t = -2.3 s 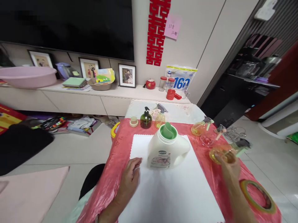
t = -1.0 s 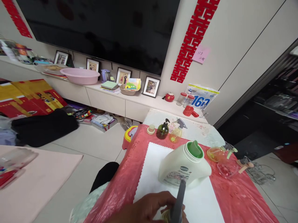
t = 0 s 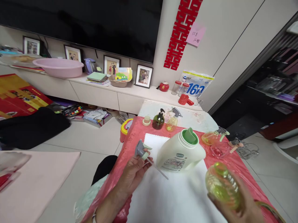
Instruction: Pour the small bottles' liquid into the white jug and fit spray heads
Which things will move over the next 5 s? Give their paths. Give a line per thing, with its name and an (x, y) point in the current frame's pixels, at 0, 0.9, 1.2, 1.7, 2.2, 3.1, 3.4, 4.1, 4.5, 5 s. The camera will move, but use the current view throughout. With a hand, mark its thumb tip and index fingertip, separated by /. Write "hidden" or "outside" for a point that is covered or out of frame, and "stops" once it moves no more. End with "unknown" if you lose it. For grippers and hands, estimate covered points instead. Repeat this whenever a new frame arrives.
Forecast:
yellow ribbed bottle: hidden (213, 136) (213, 135) (214, 132) (216, 129) (228, 142) (216, 191) (174, 192) (168, 191) (168, 196)
grey spray head with green trigger: (142, 151) (146, 159) (146, 159) (147, 159) (147, 159) (146, 157) (137, 152) (145, 157) (147, 163) (149, 164)
left hand: (143, 159)/(144, 153) (148, 167)/(150, 160) (148, 167)/(150, 160) (148, 167)/(149, 160) (149, 167)/(150, 160) (148, 165)/(149, 158) (140, 158)/(139, 156) (150, 168)/(150, 159) (153, 176)/(154, 166) (153, 178)/(156, 167)

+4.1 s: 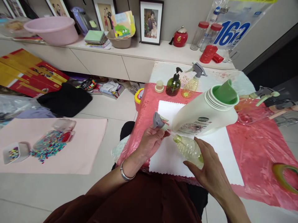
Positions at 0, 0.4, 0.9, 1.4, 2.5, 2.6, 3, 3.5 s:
yellow ribbed bottle: (190, 151) (185, 151) (185, 154) (182, 156) (182, 148) (182, 149) (179, 149) (180, 150)
grey spray head with green trigger: (160, 121) (163, 126) (165, 127) (160, 124) (157, 121) stops
left hand: (166, 131)/(165, 123) (169, 138)/(170, 129) (170, 140)/(172, 131) (167, 135)/(167, 127) (161, 133)/(162, 125) (161, 134)/(163, 126) (159, 133)/(160, 126) (160, 135)/(162, 127)
right hand: (188, 158)/(194, 138) (182, 157)/(190, 137) (183, 160)/(189, 142) (201, 150)/(186, 140) (187, 160)/(199, 140) (194, 158)/(197, 139) (187, 158)/(193, 140) (192, 160)/(183, 145)

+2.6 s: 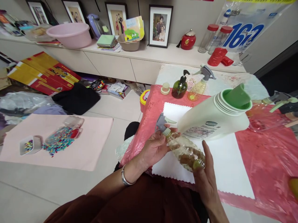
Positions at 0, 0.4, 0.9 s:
right hand: (200, 163)/(203, 144) (193, 163)/(199, 144) (198, 165)/(188, 149)

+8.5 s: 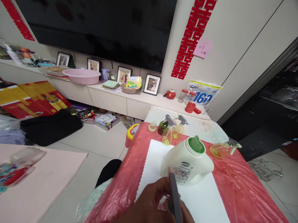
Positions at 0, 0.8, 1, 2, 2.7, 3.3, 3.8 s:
pink clear bottle: hidden hidden hidden (222, 147) (221, 145) (221, 144) (224, 140)
grey spray head with pink trigger: (174, 192) (139, 150) (148, 162) (150, 168) stops
left hand: outside/(183, 199) (139, 156)/(144, 150) (148, 170)/(152, 162) (152, 174)/(155, 168) stops

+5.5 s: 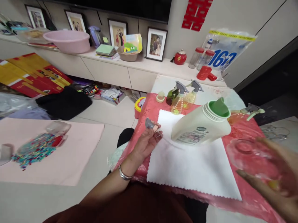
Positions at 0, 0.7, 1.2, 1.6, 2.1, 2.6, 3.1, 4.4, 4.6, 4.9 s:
pink clear bottle: (255, 162) (195, 161) (189, 162) (185, 162) (185, 163) (184, 164) (184, 163) (183, 164) (182, 164) (182, 167)
grey spray head with pink trigger: (151, 125) (147, 122) (154, 126) (161, 133) (164, 139) (165, 139) (165, 140) (167, 141) stops
left hand: (154, 129)/(155, 126) (152, 127)/(152, 122) (159, 135)/(160, 128) (168, 143)/(169, 134) (170, 148)/(172, 140) (172, 147)/(172, 140) (171, 150)/(173, 141) (174, 150)/(175, 146) stops
right hand: (235, 169)/(246, 143) (195, 166)/(197, 149) (189, 167)/(192, 149) (185, 169)/(189, 149) (181, 169)/(188, 149) (181, 169)/(188, 150) (181, 169)/(188, 149) (179, 169)/(188, 150) (179, 169)/(188, 151) (179, 172)/(186, 152)

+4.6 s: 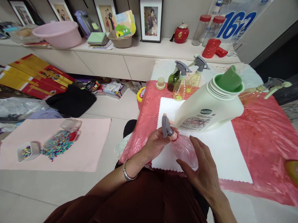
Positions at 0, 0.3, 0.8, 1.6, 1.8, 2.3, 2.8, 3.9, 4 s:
pink clear bottle: (185, 151) (185, 154) (181, 154) (179, 154) (181, 158) (182, 158) (175, 147) (171, 146) (172, 148)
grey spray head with pink trigger: (167, 127) (168, 127) (166, 122) (159, 118) (162, 120) (163, 117) (157, 114) (152, 112) (153, 112)
left hand: (174, 137)/(175, 134) (172, 137)/(176, 134) (173, 132)/(176, 128) (165, 128)/(169, 127) (165, 129)/(170, 129) (164, 124)/(173, 132) (159, 119)/(165, 123) (153, 116)/(162, 123) (152, 116)/(162, 124)
right hand: (182, 156)/(191, 137) (182, 159)/(190, 139) (180, 158)/(186, 139) (194, 144)/(180, 139) (203, 148)/(189, 142) (209, 151)/(195, 144) (197, 149)/(188, 139) (173, 156)/(186, 136) (170, 159)/(186, 137)

